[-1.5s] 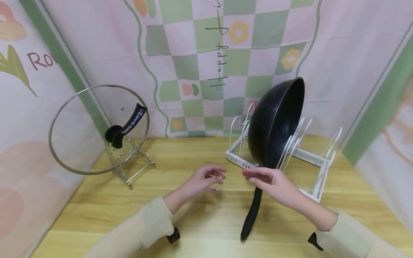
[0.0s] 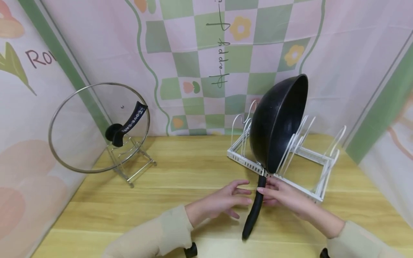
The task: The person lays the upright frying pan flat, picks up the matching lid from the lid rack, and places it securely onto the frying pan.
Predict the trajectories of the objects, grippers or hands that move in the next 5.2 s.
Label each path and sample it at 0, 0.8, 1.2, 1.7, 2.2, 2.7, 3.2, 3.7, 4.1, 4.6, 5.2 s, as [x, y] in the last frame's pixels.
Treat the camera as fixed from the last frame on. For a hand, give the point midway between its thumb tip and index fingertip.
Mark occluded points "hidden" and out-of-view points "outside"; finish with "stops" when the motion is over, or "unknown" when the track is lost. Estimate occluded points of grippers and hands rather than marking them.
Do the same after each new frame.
black frying pan: [277, 129] [278, 129] [277, 129] [277, 129] [276, 129] [277, 129] [278, 127] [278, 123] [279, 119] [280, 115] [281, 110]
left hand: [258, 190] [265, 213] [267, 219] [267, 218] [266, 221] [265, 223] [265, 221] [265, 219] [263, 218] [262, 214] [261, 208]
right hand: [268, 186] [266, 188] [266, 190] [265, 190] [265, 189] [265, 190] [265, 189] [265, 188] [264, 187] [263, 183] [261, 180]

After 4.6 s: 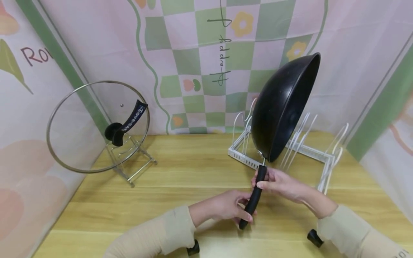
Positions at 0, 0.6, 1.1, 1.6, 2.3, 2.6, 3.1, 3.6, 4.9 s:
black frying pan: [283, 113] [284, 108] [285, 104] [285, 100] [284, 94] [282, 89] [280, 86] [278, 82] [259, 80]
left hand: [265, 213] [264, 207] [263, 207] [262, 207] [262, 205] [262, 204] [261, 203] [259, 202] [254, 197]
right hand: [265, 182] [264, 179] [263, 177] [262, 176] [262, 173] [262, 171] [260, 170] [259, 167] [249, 164]

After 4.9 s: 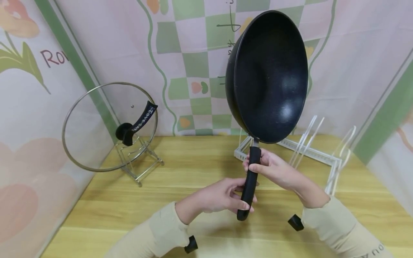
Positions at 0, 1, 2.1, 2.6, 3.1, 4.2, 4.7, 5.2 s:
black frying pan: [267, 83] [258, 85] [256, 85] [249, 86] [242, 87] [228, 96] [219, 99] [216, 102]
right hand: [257, 165] [253, 165] [254, 163] [251, 163] [249, 162] [245, 166] [238, 166] [238, 166]

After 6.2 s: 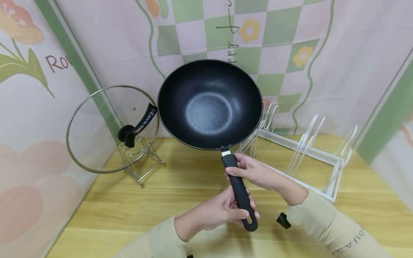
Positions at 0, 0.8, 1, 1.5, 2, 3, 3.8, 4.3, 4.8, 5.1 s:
black frying pan: [211, 110] [206, 112] [207, 113] [208, 115] [208, 115] [206, 117] [203, 119] [201, 121] [199, 124] [197, 127]
left hand: [260, 204] [256, 201] [256, 201] [256, 201] [256, 201] [254, 202] [250, 201] [248, 203] stops
right hand: [234, 169] [231, 169] [231, 169] [231, 169] [232, 169] [230, 169] [227, 170] [225, 173] [224, 174] [224, 177]

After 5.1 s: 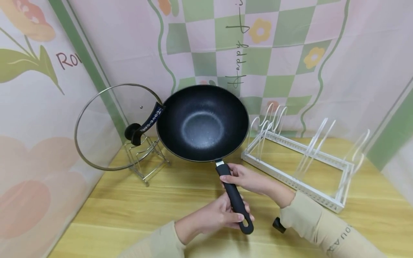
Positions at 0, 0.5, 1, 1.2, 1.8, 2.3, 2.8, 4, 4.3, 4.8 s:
black frying pan: [205, 128] [206, 132] [205, 133] [204, 134] [205, 136] [205, 139] [205, 140] [207, 147] stops
left hand: [255, 209] [256, 212] [254, 212] [254, 212] [254, 212] [254, 213] [254, 215] [254, 219] stops
right hand: [230, 178] [231, 180] [230, 181] [229, 182] [229, 182] [229, 184] [229, 185] [230, 190] stops

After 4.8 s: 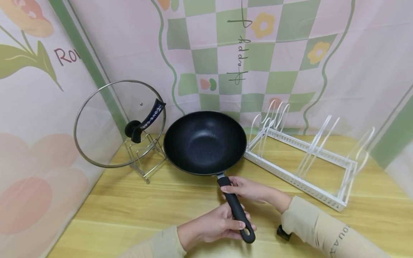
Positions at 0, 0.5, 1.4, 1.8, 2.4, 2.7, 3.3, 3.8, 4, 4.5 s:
left hand: [256, 218] [255, 218] [258, 216] [258, 215] [260, 216] [262, 215] [264, 213] [265, 214] [264, 213] [264, 209]

